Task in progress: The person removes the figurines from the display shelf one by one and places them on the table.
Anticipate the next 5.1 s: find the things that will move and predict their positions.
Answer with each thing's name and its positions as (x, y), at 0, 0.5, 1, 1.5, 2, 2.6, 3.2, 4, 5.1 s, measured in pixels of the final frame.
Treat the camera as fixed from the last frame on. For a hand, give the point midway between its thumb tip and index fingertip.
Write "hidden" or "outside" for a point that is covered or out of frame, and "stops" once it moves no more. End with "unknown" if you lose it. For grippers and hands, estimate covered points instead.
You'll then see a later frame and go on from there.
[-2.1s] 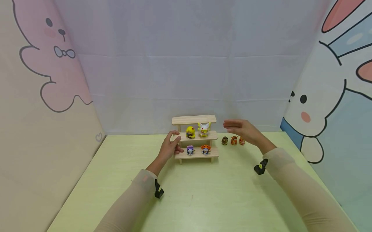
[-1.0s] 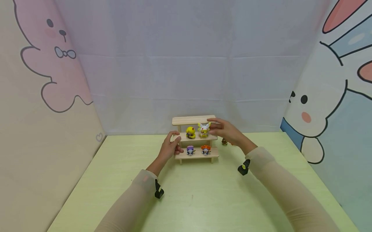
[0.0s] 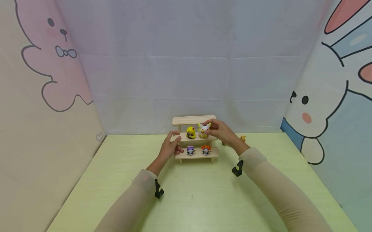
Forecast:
white and yellow big-eared figurine: (204, 130) (208, 130) (215, 131) (221, 130) (226, 133) (227, 140) (228, 148) stops
right hand: (202, 128) (206, 128) (212, 127) (219, 127) (224, 130) (227, 138) (227, 145) (226, 146) (228, 134)

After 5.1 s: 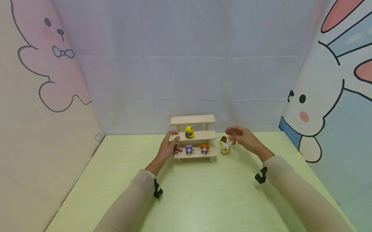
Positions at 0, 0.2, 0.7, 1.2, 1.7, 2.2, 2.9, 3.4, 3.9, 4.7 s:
yellow round-headed figurine: (189, 132) (189, 132) (189, 132) (189, 132) (189, 132) (189, 132) (189, 132) (195, 132) (203, 131) (212, 131)
right hand: (227, 133) (224, 131) (217, 129) (210, 130) (200, 131) (191, 130) (185, 129) (191, 129) (199, 129) (208, 128)

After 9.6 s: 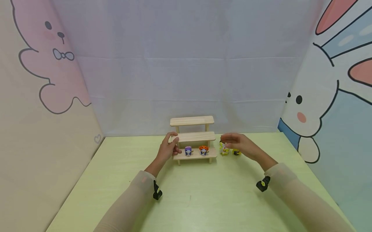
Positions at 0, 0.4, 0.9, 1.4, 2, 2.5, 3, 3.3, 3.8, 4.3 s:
orange-headed figurine: (203, 150) (203, 150) (203, 150) (203, 150) (205, 150) (209, 149) (219, 147) (223, 146) (234, 141) (242, 141)
right hand: (222, 141) (215, 146) (206, 147) (200, 148) (202, 148) (207, 148) (216, 144) (222, 142) (233, 137) (241, 137)

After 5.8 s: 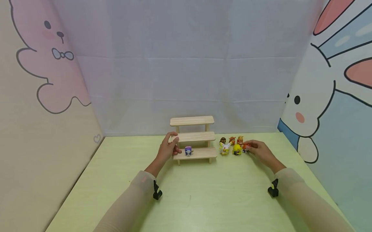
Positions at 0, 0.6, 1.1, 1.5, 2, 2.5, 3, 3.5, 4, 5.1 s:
right hand: (243, 145) (244, 143) (245, 137) (237, 136) (222, 142) (209, 148) (202, 149) (193, 148) (188, 148) (184, 150)

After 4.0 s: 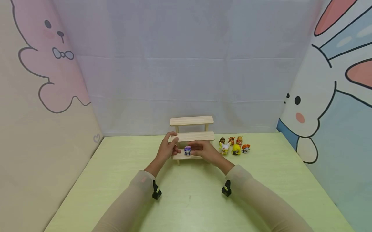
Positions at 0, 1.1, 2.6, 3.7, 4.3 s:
purple figurine: (188, 151) (187, 150) (192, 151) (210, 151) (221, 152)
right hand: (188, 148) (184, 150) (188, 149) (206, 150) (217, 151)

